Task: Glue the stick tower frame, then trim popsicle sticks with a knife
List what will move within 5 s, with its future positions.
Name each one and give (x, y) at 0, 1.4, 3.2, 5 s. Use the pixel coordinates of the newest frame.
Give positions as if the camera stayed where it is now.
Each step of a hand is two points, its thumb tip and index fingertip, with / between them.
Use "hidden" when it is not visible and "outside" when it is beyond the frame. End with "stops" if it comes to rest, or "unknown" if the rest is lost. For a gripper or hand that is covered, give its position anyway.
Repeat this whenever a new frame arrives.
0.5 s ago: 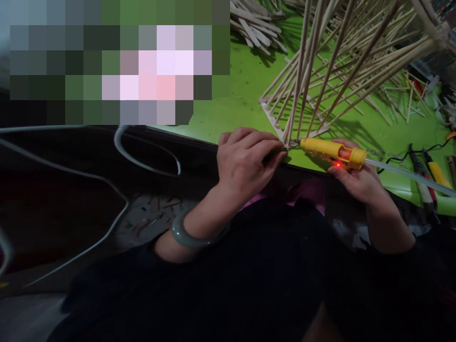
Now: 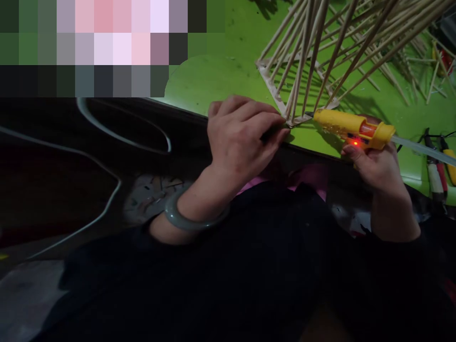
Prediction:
yellow hot glue gun: (354, 129) (352, 136) hidden (426, 159)
twisted wooden stick tower: (338, 33) outside outside hidden
left hand: (290, 127)/(282, 125) (289, 128)/(288, 130) (291, 132)/(289, 132) unknown

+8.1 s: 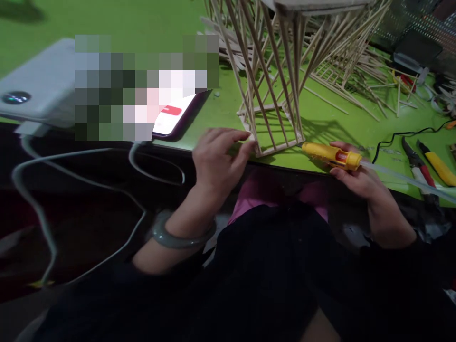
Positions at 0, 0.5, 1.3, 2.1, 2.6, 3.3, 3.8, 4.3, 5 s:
yellow hot glue gun: (333, 157) (326, 154) (347, 146) (328, 138) (327, 140) (331, 152) (321, 158) (320, 156) (329, 150)
twisted wooden stick tower: (285, 66) (281, 67) (289, 64) (271, 76) (272, 75) (276, 74) (275, 75) (277, 74) (284, 81)
left hand: (250, 136)/(248, 136) (263, 153)/(258, 156) (265, 154)/(253, 159) (235, 139)/(233, 128) (237, 137)/(233, 122) (237, 136)/(231, 117) (272, 157)/(267, 153) (274, 155)/(271, 154) (276, 155)/(273, 156)
right hand: (328, 170)/(325, 145) (319, 167)/(318, 144) (341, 159)/(342, 137) (323, 150)/(323, 131) (319, 153)/(317, 141) (327, 164)/(323, 147) (315, 170)/(311, 154) (314, 169)/(311, 152) (323, 162)/(322, 144)

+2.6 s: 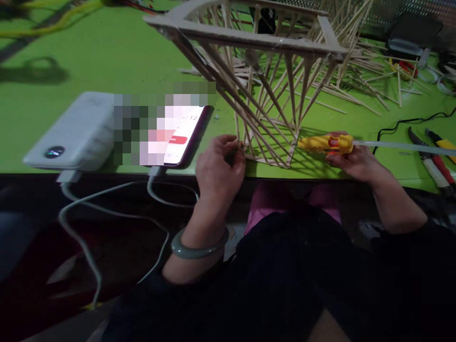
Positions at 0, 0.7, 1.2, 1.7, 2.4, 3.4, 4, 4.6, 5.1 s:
yellow hot glue gun: (328, 143) (333, 156) (323, 163) (322, 161) (330, 154) (336, 154) (331, 152) (331, 154) (367, 122)
twisted wooden stick tower: (265, 87) (269, 86) (267, 88) (270, 87) (277, 92) (296, 88) (285, 86) (284, 86) (276, 99)
left hand: (240, 153)/(235, 139) (240, 151)/(232, 135) (275, 168)/(270, 164) (277, 166)/(274, 164) (279, 165)/(276, 166) (280, 167)/(279, 168) (279, 166)/(276, 166) stops
right hand: (321, 158)/(318, 145) (331, 170)/(325, 151) (319, 176)/(314, 159) (318, 176)/(313, 157) (326, 167)/(323, 147) (331, 165)/(333, 148) (327, 162)/(330, 150) (327, 164)/(330, 151) (363, 142)/(379, 103)

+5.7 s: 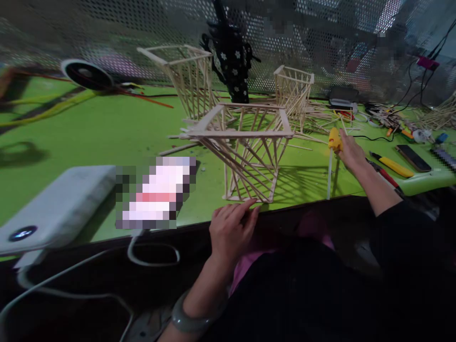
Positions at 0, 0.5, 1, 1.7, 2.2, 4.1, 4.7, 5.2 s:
twisted wooden stick tower: (247, 154) (250, 154) (255, 153) (292, 128) (324, 128) (383, 47) (276, 99) (264, 94)
left hand: (256, 206)/(256, 202) (227, 194)/(221, 183) (254, 162)/(228, 135) (273, 129)/(288, 139) (322, 132)/(313, 128) (275, 199)/(275, 193) stops
right hand: (336, 152)/(339, 129) (338, 146)/(340, 130) (321, 205)/(312, 188) (350, 140)/(335, 128) (335, 147)/(333, 122) (383, 57)/(364, 66) (285, 117)/(289, 103) unknown

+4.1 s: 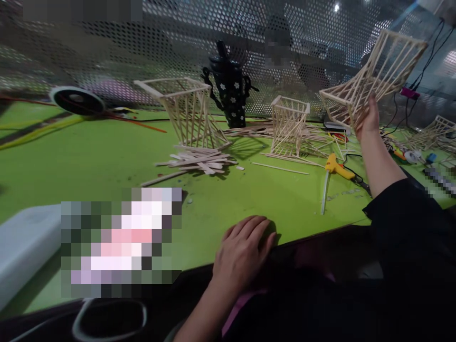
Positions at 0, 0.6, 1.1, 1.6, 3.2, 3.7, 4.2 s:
twisted wooden stick tower: (372, 83) (273, 129) (260, 121) (253, 117) (254, 119) (248, 119) (244, 120)
right hand: (373, 91)/(356, 97) (283, 147)/(286, 131) unknown

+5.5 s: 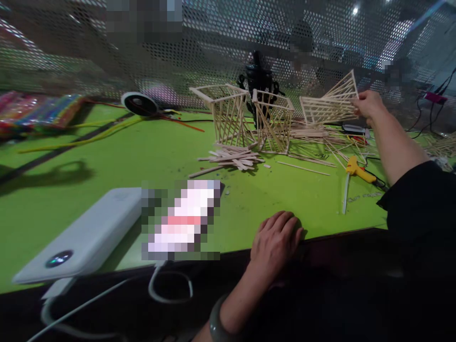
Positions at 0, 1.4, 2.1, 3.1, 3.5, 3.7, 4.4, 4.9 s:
twisted wooden stick tower: (272, 122) (272, 122) (272, 122) (273, 124) (294, 123) (303, 146) (323, 161) (309, 169)
smaller twisted wooden stick tower: hidden (321, 128) (319, 124) (324, 119) stops
left hand: (298, 226)/(298, 222) (299, 228)/(299, 224) (299, 228)/(298, 224) (300, 228)/(299, 224) (281, 203)/(272, 184) (267, 180)/(269, 175) (285, 189)/(281, 188) (276, 191)/(269, 193)

